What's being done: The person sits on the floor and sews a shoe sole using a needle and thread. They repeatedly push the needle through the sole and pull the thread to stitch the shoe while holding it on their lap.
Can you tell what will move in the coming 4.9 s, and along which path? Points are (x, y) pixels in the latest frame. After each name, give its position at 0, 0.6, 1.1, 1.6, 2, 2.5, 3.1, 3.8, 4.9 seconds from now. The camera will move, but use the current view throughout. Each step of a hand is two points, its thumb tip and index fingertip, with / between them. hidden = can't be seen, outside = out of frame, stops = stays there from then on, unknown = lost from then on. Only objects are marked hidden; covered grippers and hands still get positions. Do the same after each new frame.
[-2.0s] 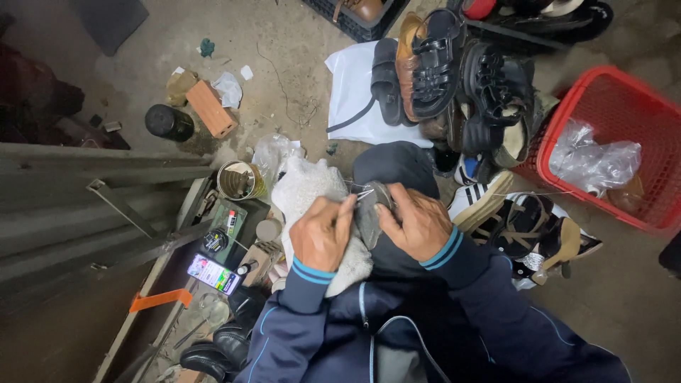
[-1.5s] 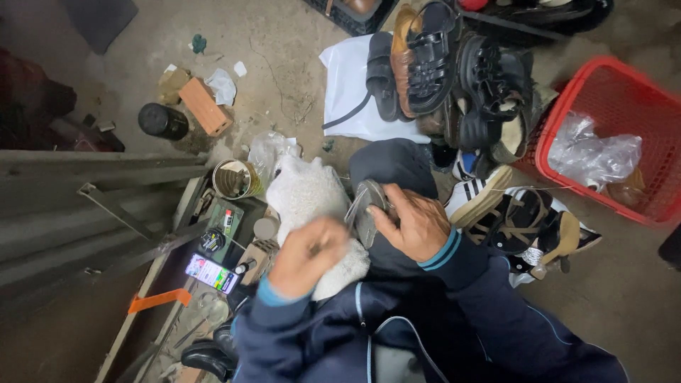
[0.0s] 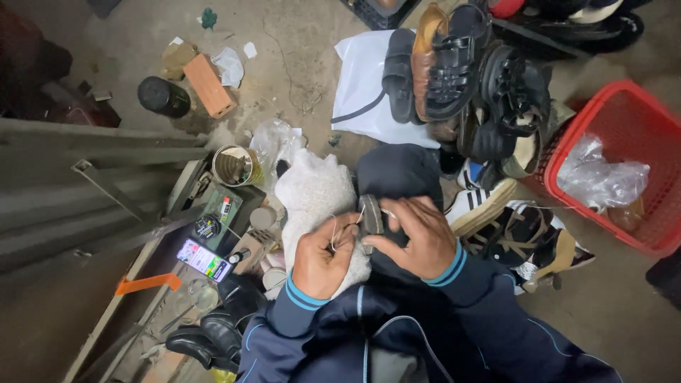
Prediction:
grey shoe sole: (370, 219) (390, 216) (398, 218) (399, 216) (399, 216) (379, 214) (360, 229) stops
wooden-handled sewing awl: (338, 236) (223, 248) (391, 215) (398, 209) (400, 208) (357, 203) (331, 205) (333, 204) (338, 203)
white thread: (350, 222) (321, 225) (390, 202) (385, 200) (388, 201) (349, 221) (381, 203) (384, 214) (363, 202)
left hand: (353, 232)/(360, 217) (225, 267)/(222, 246) (380, 235)/(393, 210) (388, 223)/(404, 205) (388, 222)/(406, 204) (334, 215)/(359, 208) (316, 216)/(335, 209) (334, 205)/(334, 209) (339, 206)/(341, 209)
right hand: (367, 239)/(378, 202) (414, 212)/(429, 221) (415, 214)/(430, 223) (417, 210)/(424, 219) (417, 211)/(424, 219) (376, 219)/(391, 216) (406, 207)/(402, 204) (388, 220)/(378, 204) (372, 209)/(361, 180)

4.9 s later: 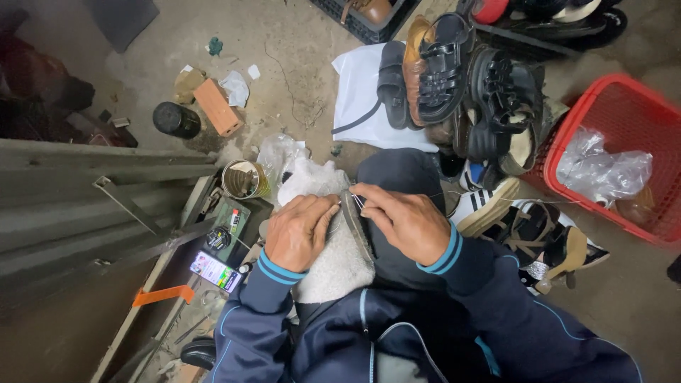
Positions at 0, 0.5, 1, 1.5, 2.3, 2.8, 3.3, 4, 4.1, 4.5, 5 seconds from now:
grey shoe sole: (356, 226) (353, 227) (359, 228) (366, 220) (370, 218) (368, 215) (367, 220) (359, 224) (359, 224) (366, 220) (390, 217)
wooden-handled sewing awl: (334, 203) (272, 230) (283, 236) (341, 234) (335, 215) (163, 361) (321, 234) (292, 258) (318, 243) (346, 235) (337, 209)
white thread: (358, 201) (352, 202) (365, 206) (358, 202) (358, 195) (275, 246) (349, 194) (377, 204) (376, 200) (360, 212) (377, 199)
left hand: (335, 206)/(338, 209) (289, 227)/(271, 244) (309, 236)/(290, 226) (363, 234)/(363, 228) (351, 212)/(351, 210) (119, 340)/(129, 346) (343, 225)/(327, 190) (312, 241)/(311, 219) (342, 231)/(332, 200) (351, 223)/(361, 208) (330, 235)/(334, 209)
right hand: (367, 207)/(354, 180) (368, 201)/(357, 182) (403, 228)/(387, 228) (367, 212)/(372, 195) (370, 209)/(384, 211) (378, 208)/(392, 211) (377, 211)/(398, 223) (415, 194)/(401, 182) (372, 215)/(370, 180) (369, 219)/(380, 212) (419, 205)/(437, 225)

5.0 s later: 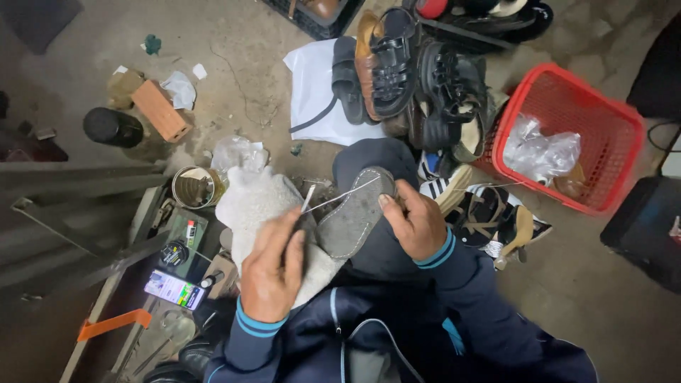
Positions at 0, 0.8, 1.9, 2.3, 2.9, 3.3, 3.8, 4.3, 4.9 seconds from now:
grey shoe sole: (356, 213) (366, 207) (330, 225) (329, 229) (331, 228) (317, 232) stops
wooden-handled sewing awl: (302, 210) (358, 202) (305, 203) (297, 207) (302, 206) (288, 212) (242, 246) (269, 219) (287, 221)
white thread: (343, 196) (329, 197) (327, 194) (340, 192) (324, 194) (321, 201) (325, 203) (331, 200) (375, 177)
left hand: (298, 237)/(299, 210) (352, 215)/(367, 197) (291, 214)/(312, 203) (289, 220)/(302, 203) (307, 209)/(308, 211) (293, 214)/(290, 218) (272, 230)/(254, 252) (288, 207)/(288, 186) (299, 209)/(303, 209)
right hand: (384, 198)/(403, 217) (379, 198)/(391, 212) (327, 224)/(333, 203) (360, 191)/(356, 179) (333, 197)/(321, 184) (342, 204)/(325, 177) (333, 212)/(324, 201) (372, 170)/(367, 190) (455, 117)/(451, 134)

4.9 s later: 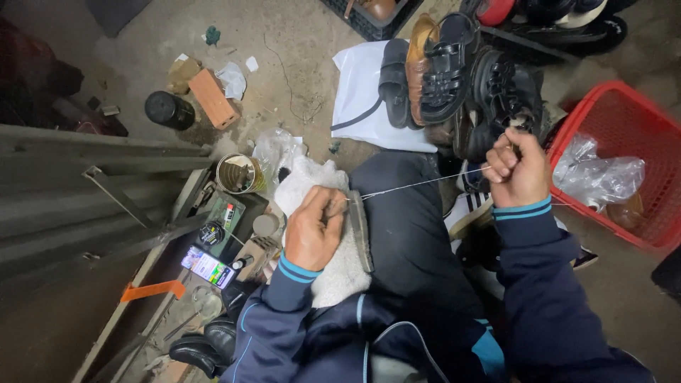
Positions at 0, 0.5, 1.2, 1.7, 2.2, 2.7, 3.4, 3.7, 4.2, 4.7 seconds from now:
grey shoe sole: (361, 231) (361, 231) (361, 231) (377, 226) (383, 226) (378, 227) (373, 233) (374, 247) stops
wooden-handled sewing awl: (325, 217) (312, 227) (308, 225) (348, 217) (372, 215) (361, 216) (346, 211) (340, 225) (329, 204) (307, 245)
white thread: (417, 184) (416, 187) (385, 196) (406, 184) (414, 182) (416, 180) (410, 186) (402, 199) (390, 192) (481, 209)
left hand: (338, 207)/(342, 207) (328, 214)/(334, 211) (328, 219)/(317, 205) (334, 239)/(345, 214) (361, 231)/(377, 213) (349, 231)/(370, 215) (327, 221)/(352, 211) (357, 227)/(363, 174) (337, 173)/(350, 166) (422, 230)/(422, 233)
right hand: (509, 130)/(502, 148) (516, 129)/(505, 146) (434, 185)/(436, 178) (395, 212)/(400, 212) (400, 215)/(404, 205) (389, 218)/(399, 202) (367, 228)/(370, 212) (468, 199)/(402, 186) (467, 236)/(447, 206) (578, 203)/(560, 199)

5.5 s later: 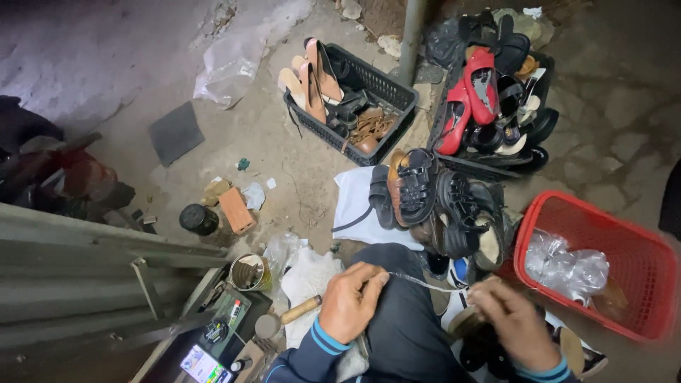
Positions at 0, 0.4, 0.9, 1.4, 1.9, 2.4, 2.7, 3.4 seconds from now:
grey shoe sole: (363, 345) (363, 345) (363, 345) (355, 308) (349, 310) (355, 310) stops
wooden-handled sewing awl: (302, 309) (300, 310) (318, 300) (344, 289) (328, 293) (278, 322) (288, 317) (269, 346)
white thread: (428, 284) (417, 283) (389, 291) (362, 282) (353, 287) (367, 291) (379, 283) (319, 309)
left hand: (384, 273)/(387, 278) (377, 266)/(378, 266) (322, 303)/(320, 296) (346, 290)/(342, 300) (333, 293)/(327, 304) (304, 307)/(287, 326) (310, 305)/(304, 323) (264, 348)/(247, 379)
right hand: (478, 294)/(466, 299) (486, 296)/(474, 309) (438, 293)/(430, 288) (374, 288)/(361, 273) (367, 296)/(356, 267) (396, 304)/(383, 303) (435, 288)/(418, 284) (357, 297)/(366, 259)

